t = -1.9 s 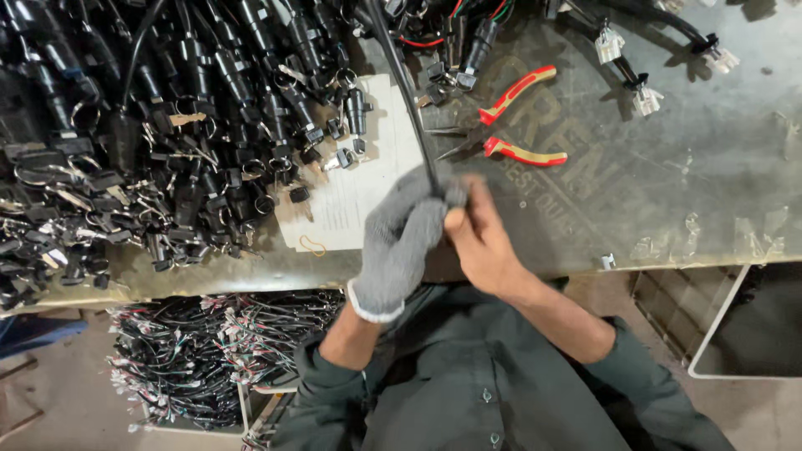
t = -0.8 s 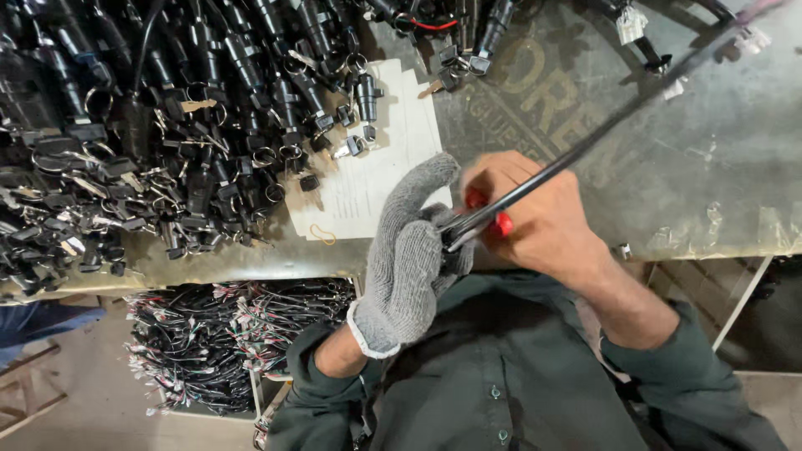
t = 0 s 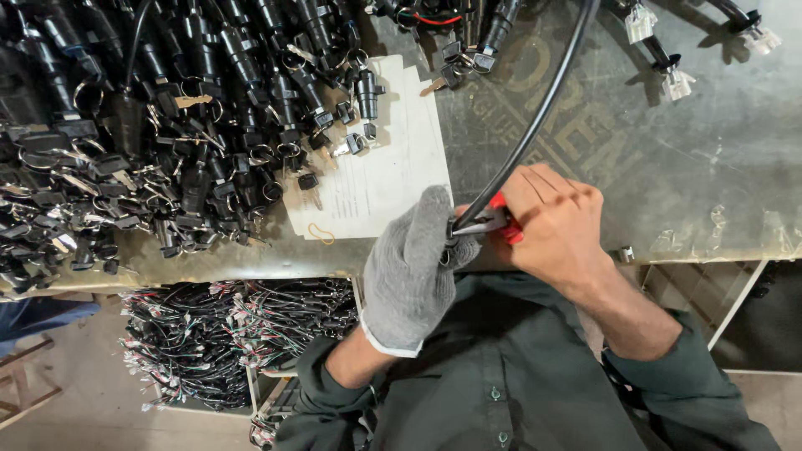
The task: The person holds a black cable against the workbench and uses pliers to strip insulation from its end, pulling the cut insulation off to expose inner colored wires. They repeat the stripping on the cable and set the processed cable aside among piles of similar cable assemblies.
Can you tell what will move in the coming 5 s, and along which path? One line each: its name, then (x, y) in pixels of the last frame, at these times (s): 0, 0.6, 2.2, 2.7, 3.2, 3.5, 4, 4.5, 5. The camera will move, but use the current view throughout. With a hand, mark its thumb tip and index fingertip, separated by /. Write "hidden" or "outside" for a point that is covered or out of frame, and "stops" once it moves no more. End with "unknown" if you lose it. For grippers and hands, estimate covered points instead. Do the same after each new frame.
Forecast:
red and yellow pliers: (504, 219) (492, 225) (515, 138) stops
black ignition switch with cable: (516, 157) (502, 147) hidden hidden hidden hidden hidden hidden hidden
black ignition switch with cable: hidden hidden hidden (495, 156) (444, 296) (392, 235) (610, 331) (392, 180) (366, 227)
left hand: (466, 248)/(437, 190) (466, 256)/(437, 184) (425, 197)/(400, 139) (489, 232)/(500, 206) (395, 255)/(422, 220) (390, 261)/(404, 223) (582, 350)/(593, 312) (433, 198)/(437, 169) (466, 234)/(417, 168)
right hand: (476, 219)/(508, 207) (475, 228)/(489, 204) unknown

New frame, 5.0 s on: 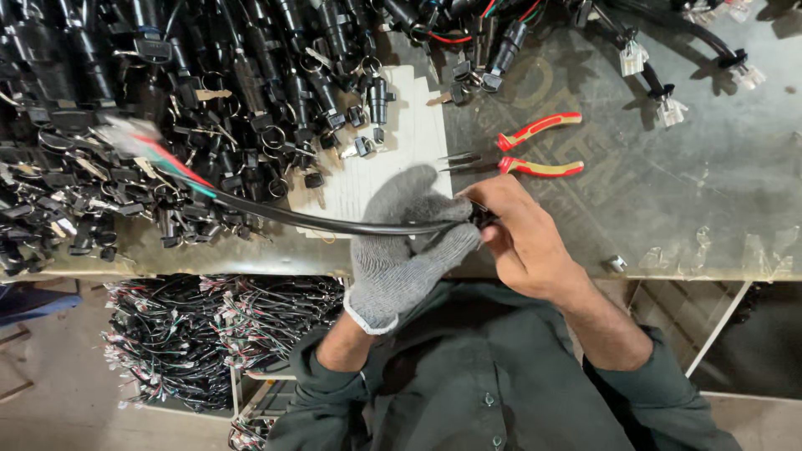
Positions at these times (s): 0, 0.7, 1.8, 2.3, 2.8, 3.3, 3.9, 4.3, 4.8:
red and yellow pliers: (516, 153) (516, 153) (516, 153) (515, 198) (505, 207) (512, 223) (507, 232) (506, 225) (505, 214)
black ignition switch with cable: (370, 228) (408, 157) (375, 101) (551, 164) (533, 188) (525, 160) (533, 166) (577, 205) (573, 198)
left hand: (465, 240)/(422, 175) (475, 234)/(458, 186) (400, 188)/(414, 156) (445, 231)/(467, 189) (463, 281)/(457, 185) (478, 256)/(450, 189) (467, 256)/(462, 181) (485, 297)/(504, 217) (487, 291)/(497, 210)
right hand: (492, 227)/(475, 196) (477, 225)/(466, 223) (467, 209)/(493, 133) (493, 199)/(492, 168) (474, 202)/(491, 184) (492, 220)/(512, 203) (487, 235)/(505, 214) (455, 233)/(483, 219) (483, 216)/(479, 173)

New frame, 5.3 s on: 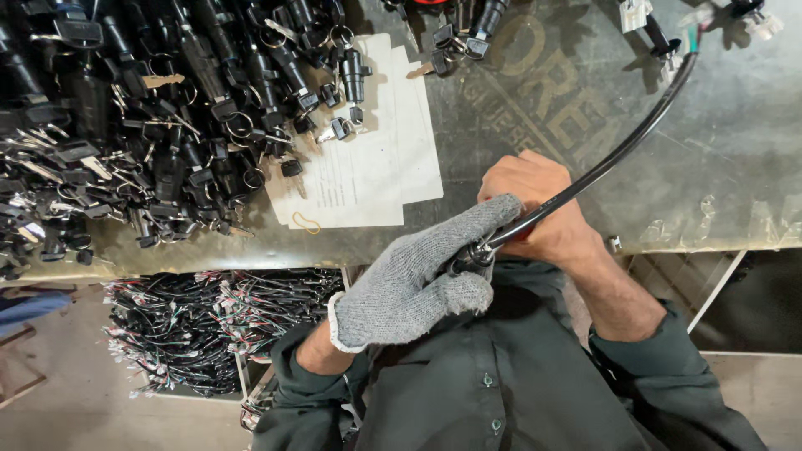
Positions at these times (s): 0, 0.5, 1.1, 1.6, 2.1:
red and yellow pliers: (516, 229) (510, 216) (517, 230) (564, 108) (564, 108)
black ignition switch with cable: (570, 190) (557, 173) (566, 193) hidden hidden
left hand: (478, 287)/(500, 207) (488, 270)/(488, 178) (476, 282)/(487, 201) (127, 135)/outside (416, 190)/(364, 122)
right hand: (477, 228)/(493, 205) (465, 209)/(498, 199) (462, 212)/(490, 200) unknown

